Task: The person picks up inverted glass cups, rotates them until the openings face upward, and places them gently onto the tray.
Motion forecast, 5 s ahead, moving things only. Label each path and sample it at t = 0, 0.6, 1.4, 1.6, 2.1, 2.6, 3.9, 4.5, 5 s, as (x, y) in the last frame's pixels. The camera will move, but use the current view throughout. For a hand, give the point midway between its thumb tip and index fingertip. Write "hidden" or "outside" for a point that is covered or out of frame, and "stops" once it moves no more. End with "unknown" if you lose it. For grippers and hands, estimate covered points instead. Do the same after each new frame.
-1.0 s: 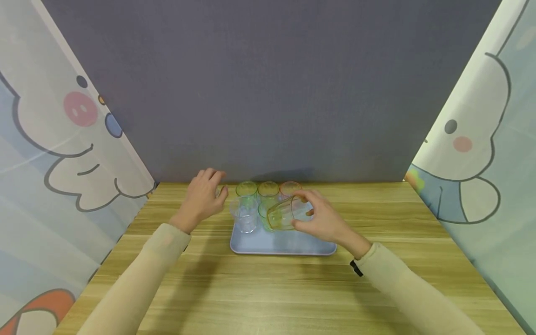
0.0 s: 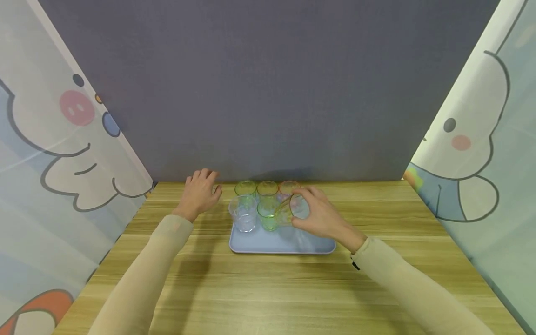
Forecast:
left hand: (215, 182) (213, 184) (211, 191) (212, 191) (211, 193) (211, 195) (208, 195) (207, 196) (202, 194)

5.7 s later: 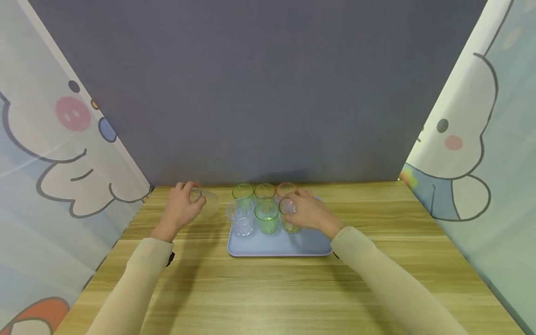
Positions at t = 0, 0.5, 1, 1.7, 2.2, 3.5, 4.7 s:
tall clear glass: (205, 201) (208, 197) (210, 193) (216, 194) (224, 196) (239, 202) (258, 210)
left hand: (196, 193) (198, 187) (200, 184) (206, 184) (210, 188) (225, 197) (242, 205)

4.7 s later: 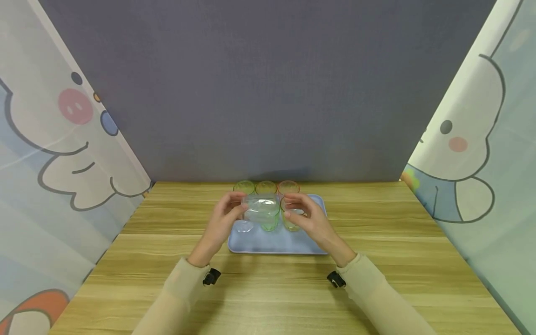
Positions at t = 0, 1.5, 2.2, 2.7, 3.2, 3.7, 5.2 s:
tall clear glass: (260, 207) (279, 213) (283, 210) (288, 208) (294, 207) (300, 207) (319, 188)
left hand: (245, 202) (264, 206) (258, 213) (260, 232) (259, 248) (255, 258) (253, 259)
right hand: (285, 207) (291, 211) (297, 208) (302, 207) (309, 204) (313, 204) (328, 184)

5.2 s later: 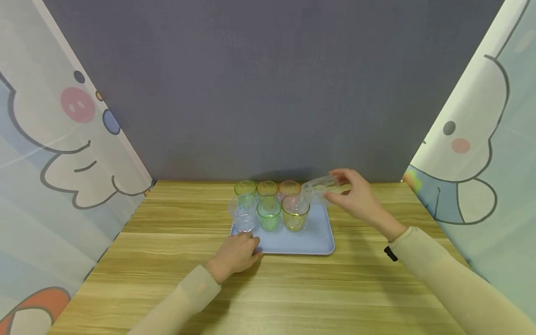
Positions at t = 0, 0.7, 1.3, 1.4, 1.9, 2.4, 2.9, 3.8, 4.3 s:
tall clear glass: (321, 189) (323, 181) (323, 178) (323, 178) (320, 180) (318, 186) (316, 193) (313, 198) (311, 199)
right hand: (330, 184) (329, 176) (326, 172) (326, 172) (321, 175) (317, 185) (315, 193) (311, 200) (309, 200)

